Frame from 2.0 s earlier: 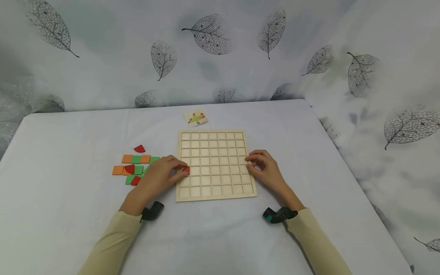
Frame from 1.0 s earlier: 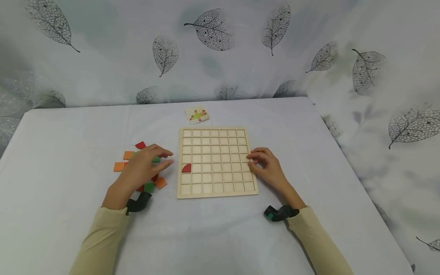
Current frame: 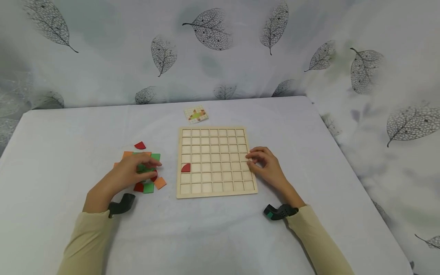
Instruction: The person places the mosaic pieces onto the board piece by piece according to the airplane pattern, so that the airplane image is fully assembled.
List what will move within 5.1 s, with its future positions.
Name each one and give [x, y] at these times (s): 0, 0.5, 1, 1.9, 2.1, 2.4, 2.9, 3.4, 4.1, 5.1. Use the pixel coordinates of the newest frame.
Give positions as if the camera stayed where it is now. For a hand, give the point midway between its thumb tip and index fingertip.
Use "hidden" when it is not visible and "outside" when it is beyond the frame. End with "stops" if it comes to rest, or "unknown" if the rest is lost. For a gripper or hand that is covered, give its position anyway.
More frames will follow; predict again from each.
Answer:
red quarter-circle tile: [154, 176] [154, 176] [155, 175] [157, 173] [158, 174] [158, 174] [158, 170] [163, 168] [177, 165] [189, 161]
left hand: [160, 172] [157, 175] [159, 177] [158, 176] [158, 177] [158, 177] [158, 174] [163, 172] [177, 169] [190, 165]

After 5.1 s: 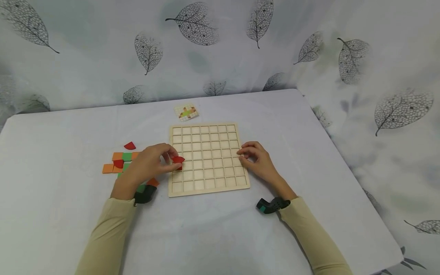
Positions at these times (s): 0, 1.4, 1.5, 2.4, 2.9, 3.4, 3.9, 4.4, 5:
red quarter-circle tile: [178, 160] [186, 152] [186, 153] [187, 155] stops
left hand: [180, 164] [189, 155] [188, 156] [188, 158] [187, 158] [186, 160] [176, 158] [167, 158] [160, 159]

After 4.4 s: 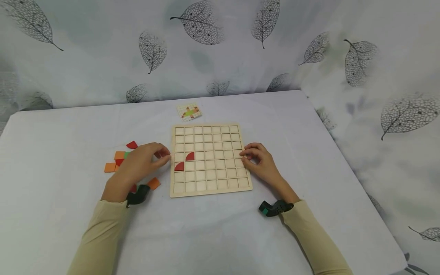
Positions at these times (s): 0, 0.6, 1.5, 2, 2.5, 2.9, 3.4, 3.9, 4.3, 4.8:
green square tile: hidden [148, 158] [148, 158] [148, 158] [147, 157] [147, 157] [150, 156] [155, 156] [161, 156] [168, 156]
left hand: [170, 158] [162, 159] [152, 160] [150, 157] [148, 160] [148, 158] [152, 157] [156, 158] [162, 158] [170, 159]

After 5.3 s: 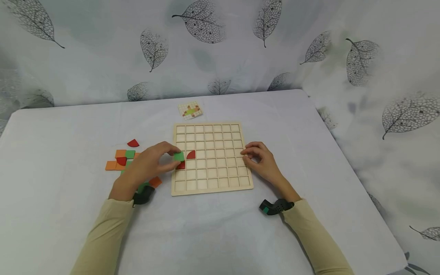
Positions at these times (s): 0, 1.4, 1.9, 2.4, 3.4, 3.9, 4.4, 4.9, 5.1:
green square tile: [178, 157] [191, 164] stops
left hand: [180, 160] [193, 166] [193, 166] [189, 165] [170, 164] [156, 166] [145, 167] stops

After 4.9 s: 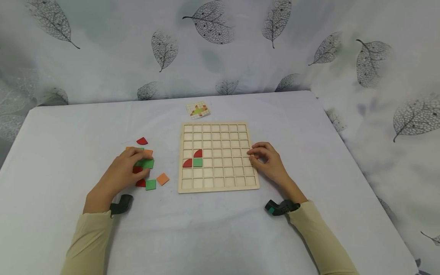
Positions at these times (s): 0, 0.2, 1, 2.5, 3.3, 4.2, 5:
green square tile: [148, 164] [148, 165] [152, 165] [175, 158] [190, 157] [204, 156] [208, 154]
left hand: [150, 166] [151, 167] [155, 168] [178, 161] [193, 160] [207, 159] [211, 155]

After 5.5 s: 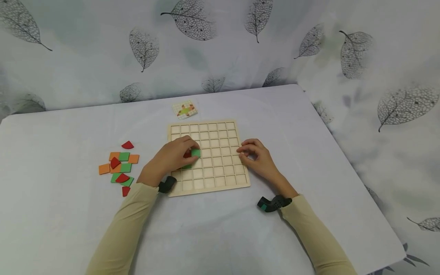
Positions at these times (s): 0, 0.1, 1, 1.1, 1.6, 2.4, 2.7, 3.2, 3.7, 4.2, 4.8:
left hand: [200, 154] [200, 154] [197, 156] [196, 157] [191, 160] [171, 162] [167, 164] [155, 169] [149, 175] [148, 188] [143, 191]

